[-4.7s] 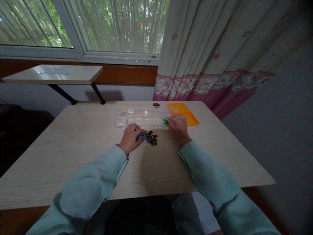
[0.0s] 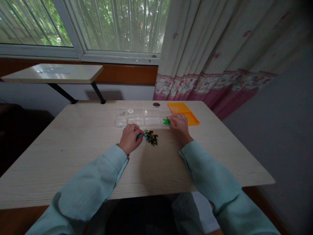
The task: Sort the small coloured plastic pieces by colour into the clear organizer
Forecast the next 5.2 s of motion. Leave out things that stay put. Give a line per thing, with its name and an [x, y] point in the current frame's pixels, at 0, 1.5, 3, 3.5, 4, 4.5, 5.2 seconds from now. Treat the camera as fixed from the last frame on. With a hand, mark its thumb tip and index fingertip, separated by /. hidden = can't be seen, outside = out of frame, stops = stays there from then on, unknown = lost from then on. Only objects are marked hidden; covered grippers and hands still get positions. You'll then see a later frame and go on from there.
small green plastic piece: [144, 134] [147, 130] [171, 119] hidden hidden hidden hidden
right hand: [170, 119]/[167, 118] [150, 133]/[146, 129] [172, 119]/[171, 120] [169, 118]/[168, 118] stops

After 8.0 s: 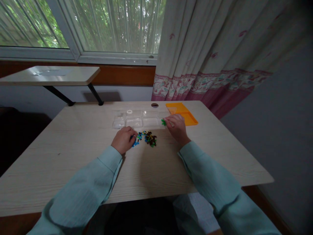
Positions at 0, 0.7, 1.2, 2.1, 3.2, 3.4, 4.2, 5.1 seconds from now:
right hand: [165, 120]/[164, 120] [165, 119]/[164, 120] [165, 120]/[164, 120] [163, 122]/[161, 122] [160, 124]/[159, 124] stops

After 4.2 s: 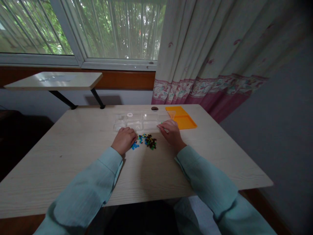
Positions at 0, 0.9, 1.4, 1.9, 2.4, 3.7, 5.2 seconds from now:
small green plastic piece: hidden hidden [138, 137] [137, 134] [136, 131] [143, 136] [167, 121]
left hand: [137, 138]/[136, 139] [137, 139]/[137, 138] [138, 138]/[137, 138] [137, 134]/[136, 135] [138, 130]/[136, 131] [146, 136]/[146, 138] [125, 138]/[130, 136]
right hand: [160, 127]/[158, 127] [159, 127]/[158, 128] [159, 127]/[158, 128] [159, 127]/[158, 128] [157, 128]/[156, 129] [147, 138]/[146, 137] [169, 121]/[168, 122]

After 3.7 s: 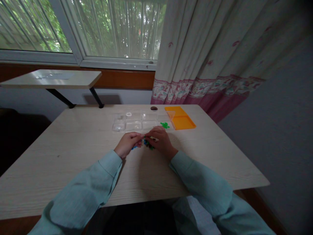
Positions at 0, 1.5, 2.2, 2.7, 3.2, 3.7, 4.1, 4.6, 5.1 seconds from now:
small green plastic piece: [142, 136] [166, 122] hidden hidden hidden hidden hidden hidden hidden
small green plastic piece: hidden hidden [130, 137] [130, 136] [134, 131] [141, 135] stops
left hand: [145, 136]/[145, 138] [124, 138]/[129, 136] [127, 140]/[129, 140] [130, 137]/[128, 139] [136, 132]/[134, 135] [141, 135]/[140, 138] stops
right hand: [146, 138]/[145, 137] [169, 122]/[167, 122] [167, 123]/[165, 122] [166, 123]/[164, 123] [152, 132]/[150, 131] [143, 139]/[141, 135] stops

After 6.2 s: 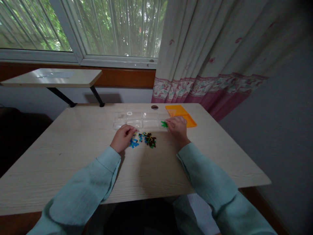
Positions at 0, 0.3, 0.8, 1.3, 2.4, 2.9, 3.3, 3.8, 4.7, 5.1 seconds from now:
small green plastic piece: hidden hidden hidden [133, 140] [136, 136] [140, 132] [141, 133] [142, 133] [169, 122] [168, 123]
left hand: [135, 130]/[136, 132] [132, 131]/[132, 133] [132, 146]/[133, 144] [132, 146]/[133, 145] [135, 136]/[130, 140] [140, 133]/[139, 136] [141, 132]/[140, 136] [141, 133]/[140, 136] [130, 140]/[133, 136] [133, 140]/[137, 138]
right hand: [166, 121]/[166, 121] [167, 123]/[167, 123] [168, 122]/[167, 121] [167, 121]/[167, 122] [166, 121]/[165, 122] [147, 136]/[147, 132] [144, 137]/[143, 134] [145, 137]/[142, 135] [169, 123]/[168, 123] [170, 122]/[169, 122]

